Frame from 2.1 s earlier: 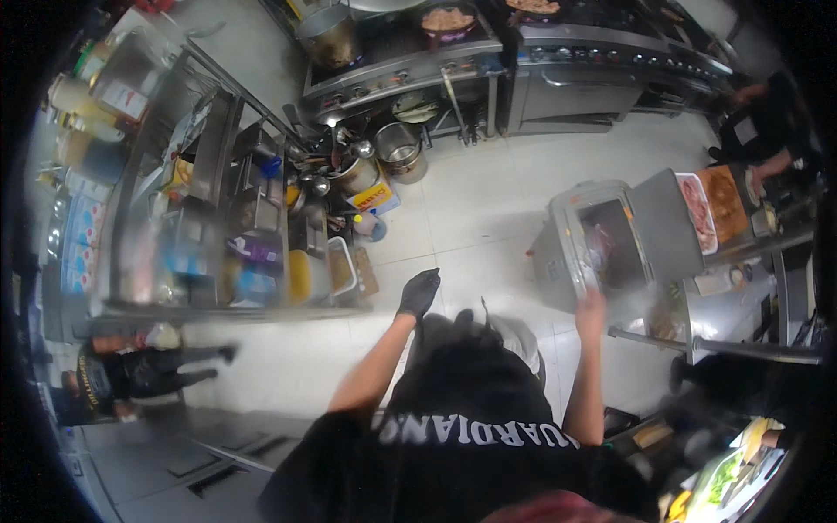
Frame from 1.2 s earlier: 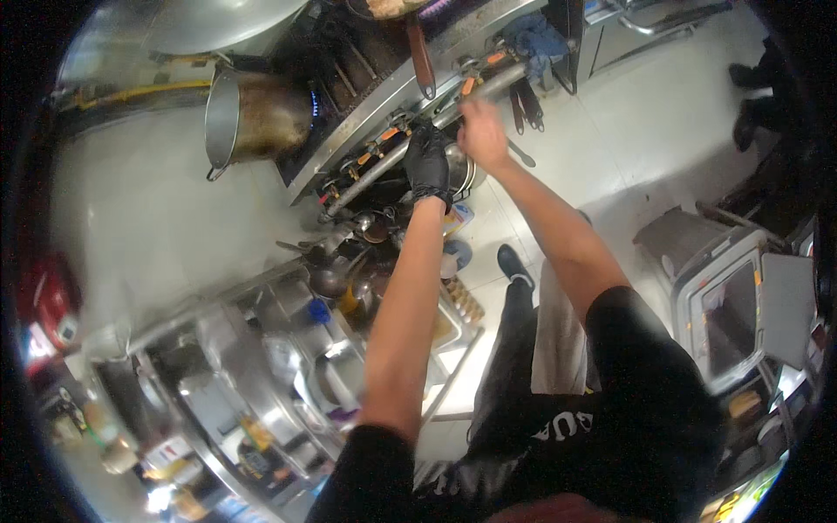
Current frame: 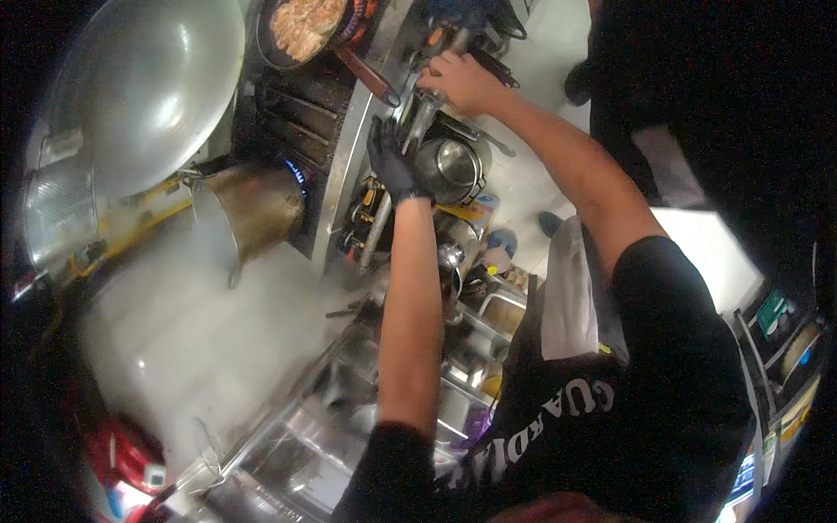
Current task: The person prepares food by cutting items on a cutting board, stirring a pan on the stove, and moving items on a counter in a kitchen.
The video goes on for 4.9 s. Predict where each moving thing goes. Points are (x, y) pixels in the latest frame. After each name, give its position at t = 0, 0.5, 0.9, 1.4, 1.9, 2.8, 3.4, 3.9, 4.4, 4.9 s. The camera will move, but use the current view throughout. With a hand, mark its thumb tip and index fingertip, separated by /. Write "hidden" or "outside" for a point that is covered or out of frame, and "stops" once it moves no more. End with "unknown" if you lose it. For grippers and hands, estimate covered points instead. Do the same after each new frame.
black frying pan of meat with wooden handle: (306, 26) (303, 32) (295, 20) (242, 41) (253, 3) hidden hidden hidden hidden hidden
black frying pan of meat with wooden handle: hidden hidden hidden hidden hidden outside (261, 21) (261, 21) (261, 21) hidden
orange stove knob: (425, 75) (427, 72) (416, 75) (385, 99) (417, 77) hidden hidden hidden hidden hidden
left hand: (383, 132)/(379, 121) (361, 81)/(376, 73) (334, 75)/(339, 70) (361, 97)/(362, 96) (375, 84)/(381, 89) outside outside (427, 9)/(392, 21) (624, 138)/(615, 114) unknown
right hand: (450, 92)/(417, 83) (442, 89)/(431, 79) (442, 99)/(427, 83) (421, 114)/(413, 94) (468, 15)/(473, 17) (361, 67)/(375, 56) (681, 230)/(677, 225) (660, 353)/(652, 359) (707, 335)/(708, 331) (765, 384)/(766, 384)

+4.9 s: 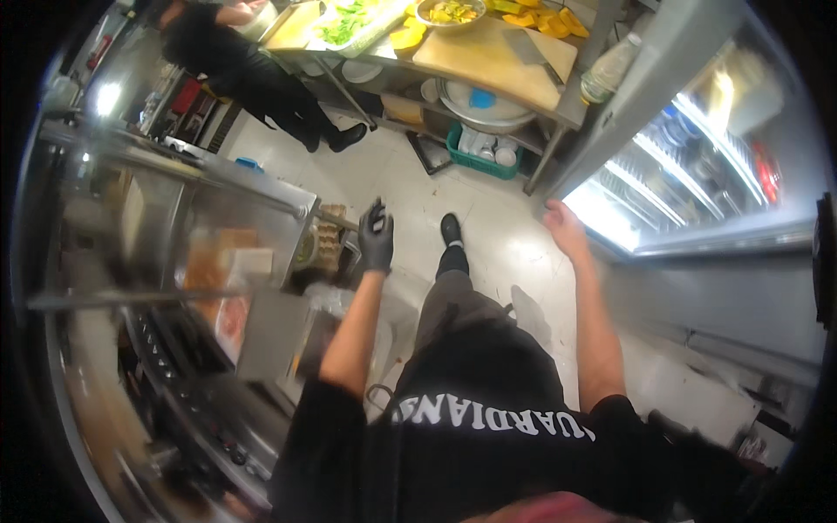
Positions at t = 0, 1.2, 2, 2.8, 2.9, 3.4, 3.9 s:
steel cleaver: (528, 51) (544, 51) (527, 44) (516, 30) (518, 36) (527, 47) (514, 32)
large pumpkin chunk: hidden (495, 45) (493, 65) stops
left hand: (388, 212)/(377, 198) (489, 62)/(501, 47) (498, 49)/(488, 49) (497, 51)/(490, 51) (495, 50)/(489, 51) (499, 52)/(490, 51) (498, 64)/(488, 62)
right hand: (547, 215)/(550, 203) (545, 85)/(547, 94) (540, 98)/(540, 92) (521, 72)/(522, 69) (523, 77)/(525, 76) (531, 87)/(531, 85) (522, 75)/(524, 73)

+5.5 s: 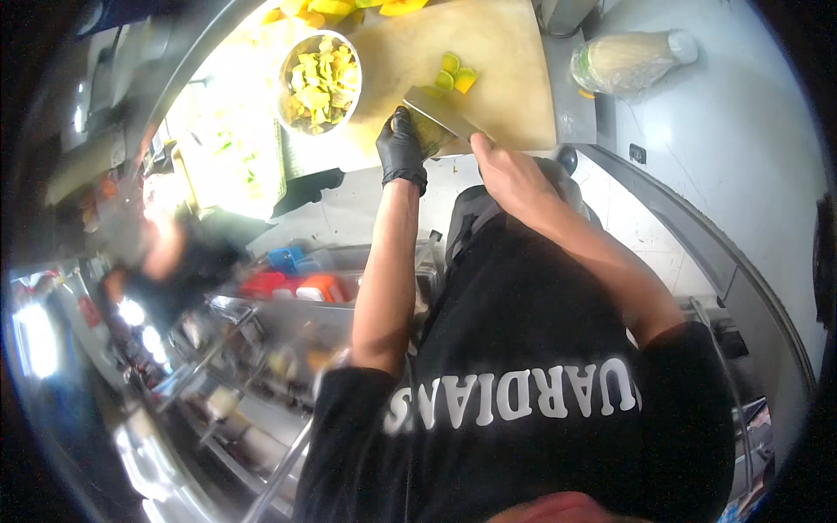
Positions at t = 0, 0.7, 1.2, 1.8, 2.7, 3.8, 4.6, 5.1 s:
steel cleaver: (439, 114) (463, 89) (452, 126) (452, 103) (429, 127) (426, 125) (428, 112) (434, 113)
large pumpkin chunk: (426, 126) (422, 122) (419, 129) (419, 121) (416, 129) (415, 134) stops
left hand: (399, 107)/(410, 107) (401, 119)/(387, 108) (406, 126)/(394, 116) (391, 117)/(384, 106) (394, 118)/(393, 111) (389, 130)/(388, 120) stops
right hand: (493, 157)/(489, 146) (498, 128)/(501, 118) (506, 178)/(505, 165) (500, 140)/(497, 133) (489, 163)/(486, 150) (482, 157)/(480, 146) (484, 148)/(479, 137) (485, 156)/(480, 144)

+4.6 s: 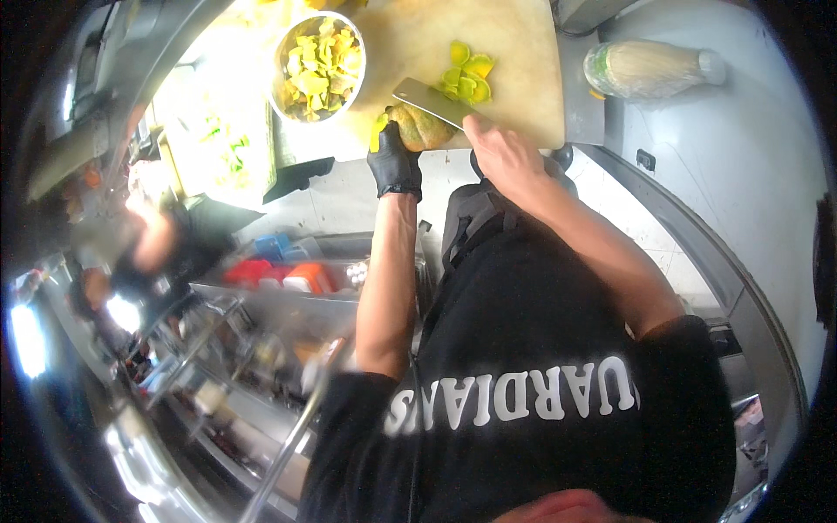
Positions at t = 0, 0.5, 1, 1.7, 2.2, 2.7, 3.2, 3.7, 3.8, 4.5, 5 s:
steel cleaver: (432, 103) (437, 104) (440, 98) (437, 140) (423, 124) (428, 85) (432, 111) (419, 55) (436, 40) hidden hidden
large pumpkin chunk: (415, 128) (418, 128) (418, 132) (415, 131) (431, 141) (433, 131) (432, 135) (395, 146) (406, 138) hidden hidden
left hand: (386, 121)/(388, 111) (389, 126)/(388, 113) (408, 129)/(394, 113) (429, 132)/(402, 131) (433, 141)/(409, 137) (428, 135)/(405, 129) (430, 137)/(408, 128) (410, 162)/(368, 171) (432, 205)/(396, 204) (599, 373)/(601, 370) (586, 385)/(588, 380)
right hand: (488, 143)/(484, 132) (488, 151)/(484, 138) (491, 136)/(489, 124) (497, 176)/(493, 156) (478, 157)/(475, 144) (478, 113)/(471, 102) (488, 137)/(482, 123) (476, 85)/(463, 61) (481, 65)/(473, 46) (481, 343)/(473, 344) (510, 389)/(509, 387)

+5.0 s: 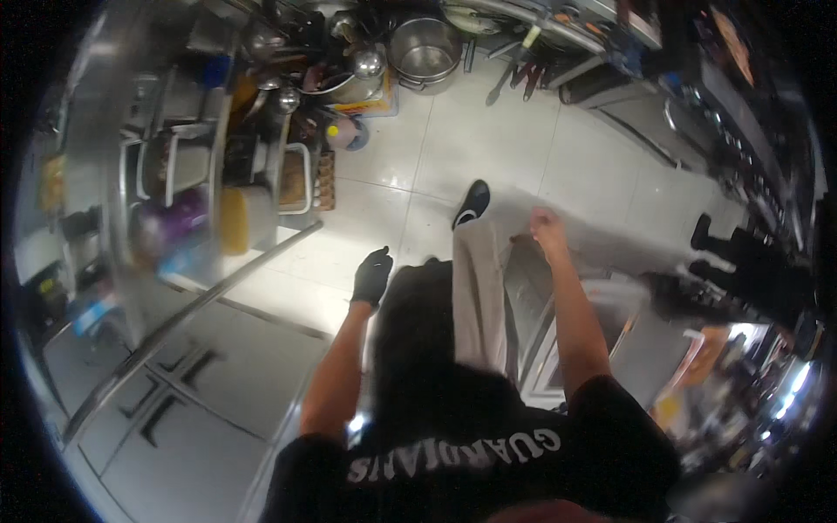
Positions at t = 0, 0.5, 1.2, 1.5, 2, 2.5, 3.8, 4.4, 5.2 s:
steel-handled pan of green sauce: (473, 18) (473, 18) (473, 18) (473, 18) (479, 7) (483, 10) (441, 84) (602, 51) outside
left hand: (388, 261)/(386, 254) (454, 121)/(452, 112) (460, 61)/(460, 50) (431, 90)/(432, 82) (395, 120)/(396, 112) (378, 139)/(377, 132) (615, 47)/(592, 29) outside outside
right hand: (533, 222)/(534, 216) (562, 99)/(569, 97) (580, 100)/(582, 95) (455, 36)/(457, 39) outside outside (465, 213)/(463, 223) (589, 216)/(583, 224) (610, 61)/(616, 65)

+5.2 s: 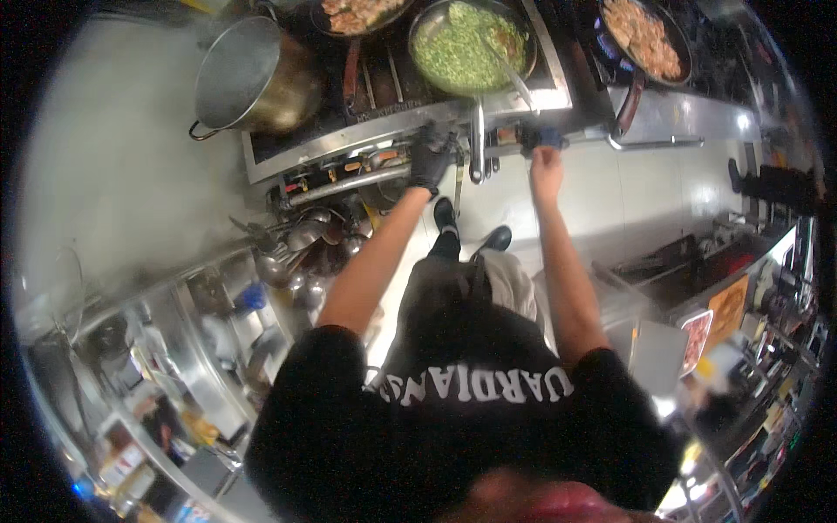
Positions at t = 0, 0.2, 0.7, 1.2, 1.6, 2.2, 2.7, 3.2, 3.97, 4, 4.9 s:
steel-handled pan of green sauce: (471, 46) (467, 56) (487, 48) (508, 64) (503, 61) (494, 42) (488, 58) (497, 51) (494, 55) (488, 54) (502, 43)
metal stirring spoon: (511, 71) (511, 86) (511, 71) (562, 108) (543, 102) (515, 99) (525, 93) (540, 102) (534, 94) (532, 95) hidden
left hand: (456, 134)/(446, 122) (488, 151)/(489, 156) (464, 144)/(463, 162) (473, 154)/(469, 152) (488, 163)/(487, 152) (482, 146)/(486, 144) (468, 149)/(464, 151) (450, 136)/(442, 140) (457, 141)/(452, 144) (461, 141)/(455, 143) (447, 106)/(446, 97)
right hand: (535, 150)/(542, 147) (545, 120)/(540, 122) (512, 104)/(503, 113) (533, 131)/(532, 138) (521, 129)/(521, 136) (535, 141)/(536, 142) (545, 123)/(550, 125) (550, 138)/(550, 136) (547, 135)/(549, 134) (549, 136)/(551, 135) (604, 120)/(608, 118)

